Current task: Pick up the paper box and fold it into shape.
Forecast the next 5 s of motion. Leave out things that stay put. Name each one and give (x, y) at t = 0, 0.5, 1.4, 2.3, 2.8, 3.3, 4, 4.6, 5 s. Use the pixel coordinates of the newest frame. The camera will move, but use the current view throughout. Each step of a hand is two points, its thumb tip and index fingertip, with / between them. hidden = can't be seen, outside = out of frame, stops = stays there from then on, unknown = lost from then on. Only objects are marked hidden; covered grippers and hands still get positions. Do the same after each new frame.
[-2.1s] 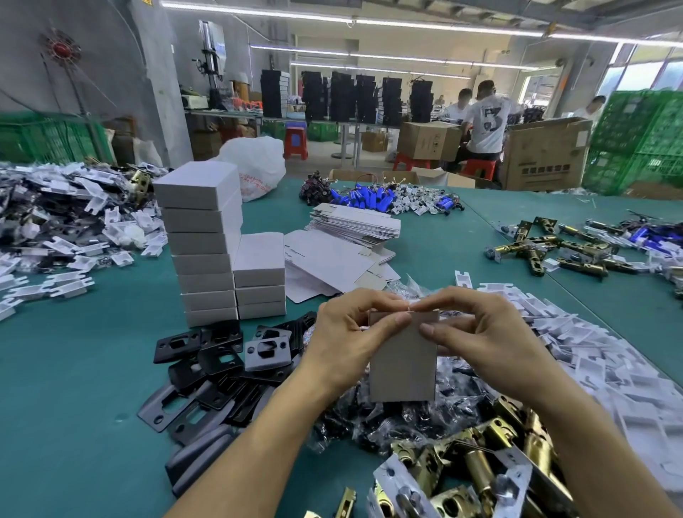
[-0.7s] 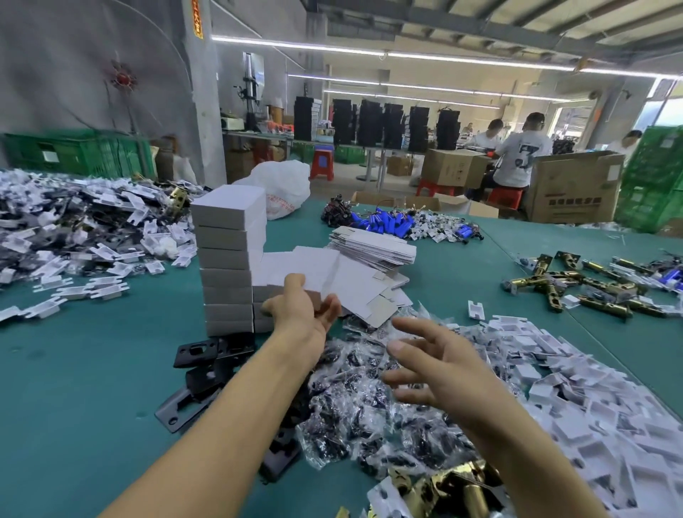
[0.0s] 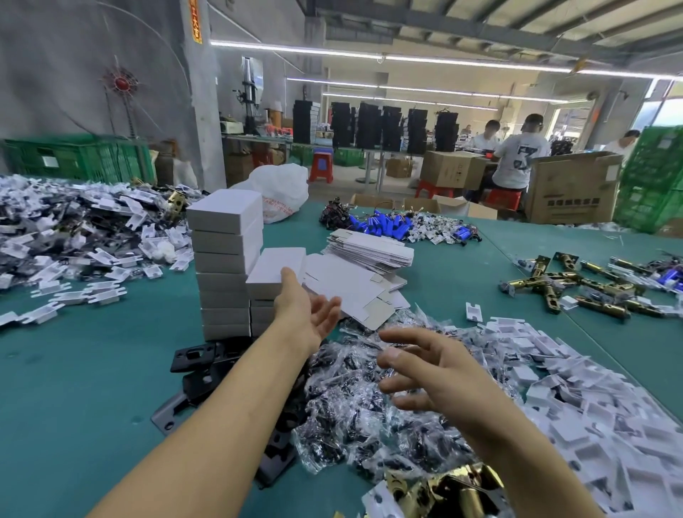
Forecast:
white folding paper box: (346, 283) (346, 283) (346, 283) (347, 285) (443, 300) (413, 294) (406, 334) (392, 351) (409, 346)
left hand: (285, 268)/(316, 295) (292, 257)/(322, 278) (283, 270)/(305, 277) (351, 300)/(346, 291) (387, 345)/(397, 343) (440, 359)/(380, 240) (387, 377)/(408, 279) (432, 412)/(424, 306) (441, 397)/(409, 272)
right hand: (382, 351)/(376, 334) (383, 352)/(377, 337) (387, 354)/(380, 340) (399, 360)/(395, 352) (460, 306)/(471, 282) (410, 316)/(413, 362) (424, 336)/(451, 279) (424, 345)/(414, 341) (444, 325)/(468, 273)

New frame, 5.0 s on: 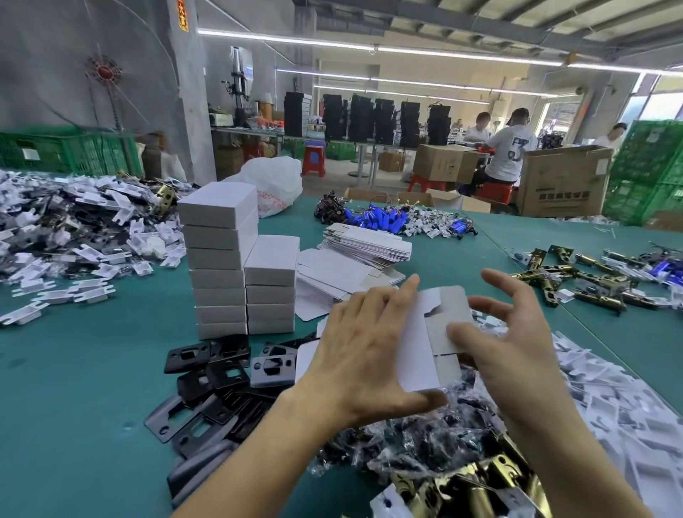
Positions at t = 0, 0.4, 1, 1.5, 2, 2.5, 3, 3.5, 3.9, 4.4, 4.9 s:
white folding paper box: (416, 344) (420, 344) (403, 296) (408, 320) (405, 330) (400, 334) (401, 336) (392, 328) (382, 324) (383, 316) (385, 328)
left hand: (448, 395)/(413, 267) (441, 385)/(414, 270) (438, 329)/(393, 269) (424, 362)/(403, 311) (445, 360)/(407, 309) (439, 355)/(391, 298) (442, 368)/(397, 293) (437, 345)/(382, 290) (428, 336)/(381, 296) (440, 345)/(375, 264) (428, 340)/(394, 290)
right hand: (450, 322)/(475, 267) (444, 336)/(447, 327) (422, 311)/(416, 292) (392, 340)/(407, 382) (434, 301)/(428, 295) (406, 322)/(416, 315) (410, 327)/(413, 323) (409, 341)/(396, 312) (395, 345)/(389, 318) (388, 346)/(383, 296) (391, 344)/(376, 320)

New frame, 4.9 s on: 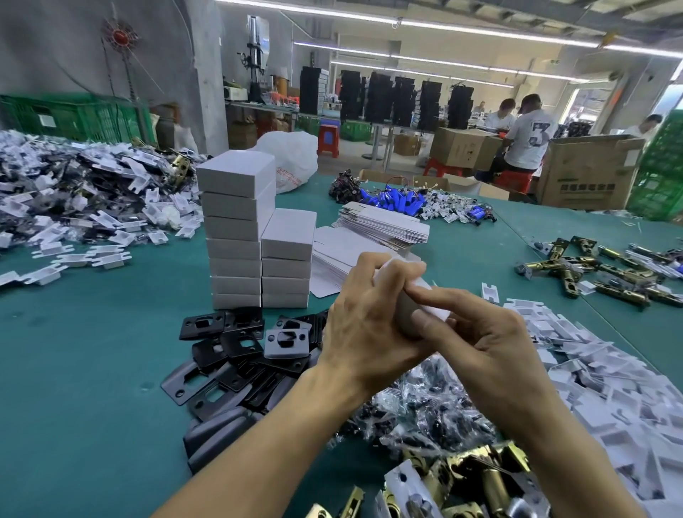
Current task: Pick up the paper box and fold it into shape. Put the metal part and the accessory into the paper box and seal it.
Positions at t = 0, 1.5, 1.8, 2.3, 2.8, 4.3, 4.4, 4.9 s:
white folding paper box: (408, 304) (383, 284) (377, 274) (379, 271) (385, 274) (396, 282) (407, 284) (441, 306)
brass door latch: hidden hidden hidden hidden hidden (496, 326) (498, 321) (511, 281)
left hand: (450, 321)/(418, 267) (404, 287)/(398, 288) (396, 279)/(384, 275) (410, 287)/(389, 271) (411, 297)/(387, 279) (416, 311)/(397, 296) (423, 323)/(403, 303) (432, 359)/(429, 335)
right hand: (414, 321)/(401, 295) (429, 357)/(425, 354) (451, 434)/(463, 421) (491, 407)/(516, 402) (490, 430)/(486, 367) (487, 304)/(500, 276) (494, 291)/(512, 264) (546, 242)/(587, 223)

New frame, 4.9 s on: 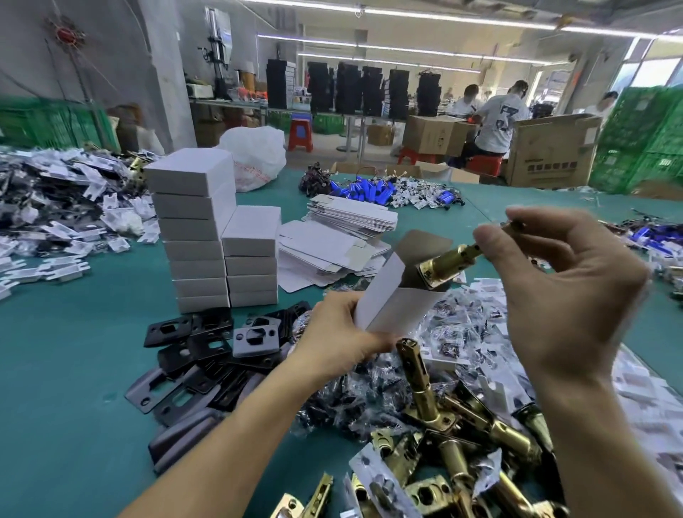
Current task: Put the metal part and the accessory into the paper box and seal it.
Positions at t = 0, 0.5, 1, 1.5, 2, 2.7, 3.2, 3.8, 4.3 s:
white folding paper box: (403, 290) (403, 282) (402, 282) (348, 247) (356, 261) (404, 278) (398, 272) (401, 297) (397, 290)
brass door latch: (457, 260) (439, 258) hidden hidden hidden hidden hidden hidden hidden
left hand: (397, 342)/(393, 319) (406, 330)/(396, 311) (410, 324)/(400, 308) (385, 287)/(367, 273) (387, 303)/(366, 283) (415, 324)/(402, 302) (414, 317)/(399, 302) (401, 329)/(398, 307) (392, 328)/(394, 308)
right hand: (485, 219)/(520, 198) (447, 233)/(483, 207) (419, 260)/(424, 249) (511, 308)/(485, 289) (521, 365)/(499, 326) (429, 253)/(440, 203) (436, 261)/(427, 249) (432, 285)/(419, 315) (434, 264)/(431, 262)

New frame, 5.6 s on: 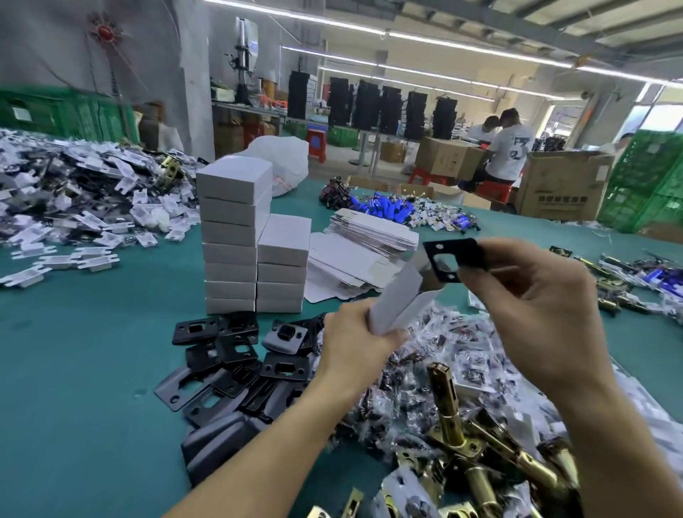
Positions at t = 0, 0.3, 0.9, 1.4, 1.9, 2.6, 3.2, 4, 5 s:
white folding paper box: (406, 294) (417, 299) (432, 329) (431, 332) (405, 286) (425, 318) (421, 333) (417, 324) (414, 341)
black metal strike plate: (454, 260) (462, 276) hidden hidden hidden hidden hidden hidden hidden
left hand: (413, 332)/(404, 319) (416, 347)/(409, 322) (416, 378)/(425, 362) (419, 378)/(422, 361) (420, 333)/(405, 310) (420, 375)/(415, 351) (422, 386)/(419, 365) (431, 374)/(418, 349) (413, 308)/(413, 306)
right hand: (456, 267)/(452, 234) (477, 287)/(470, 264) (452, 310)/(436, 306) (462, 317)/(439, 317) (453, 378)/(461, 345) (478, 276)/(484, 255) (433, 304)/(431, 323) (442, 317)/(455, 277) (431, 323)/(418, 308)

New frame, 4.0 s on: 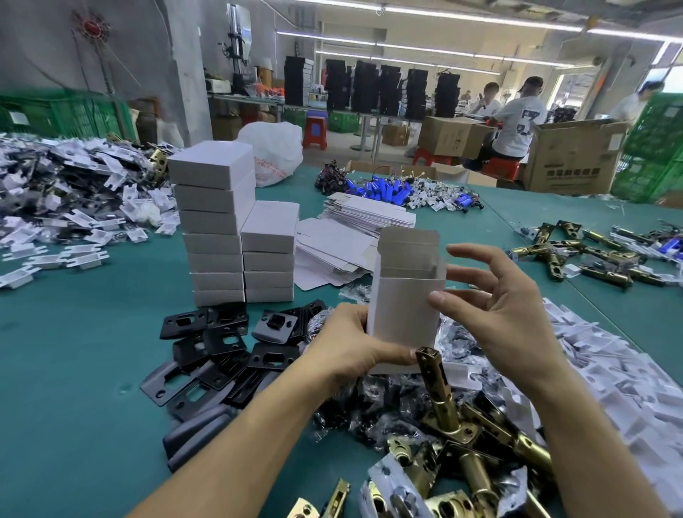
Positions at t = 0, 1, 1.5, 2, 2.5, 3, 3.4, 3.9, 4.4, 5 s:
white folding paper box: (407, 307) (403, 324) (398, 331) (397, 331) (398, 332) (397, 334) (399, 337) (418, 282) (374, 289) (398, 268)
left hand: (422, 359)/(409, 332) (401, 290)/(401, 288) (398, 287)/(399, 275) (403, 283)/(378, 283) (392, 273)/(399, 263) (405, 291)/(397, 292) (413, 310)/(409, 293) (419, 290)/(395, 284) (314, 250)/(352, 265) (342, 245)/(379, 252)
right hand: (431, 298)/(443, 254) (421, 305)/(406, 290) (428, 285)/(423, 277) (419, 303)/(421, 289) (421, 295)/(424, 287) (427, 311)/(416, 292) (423, 320)/(413, 301) (464, 268)/(462, 252) (418, 284)/(403, 276) (449, 266)/(434, 260)

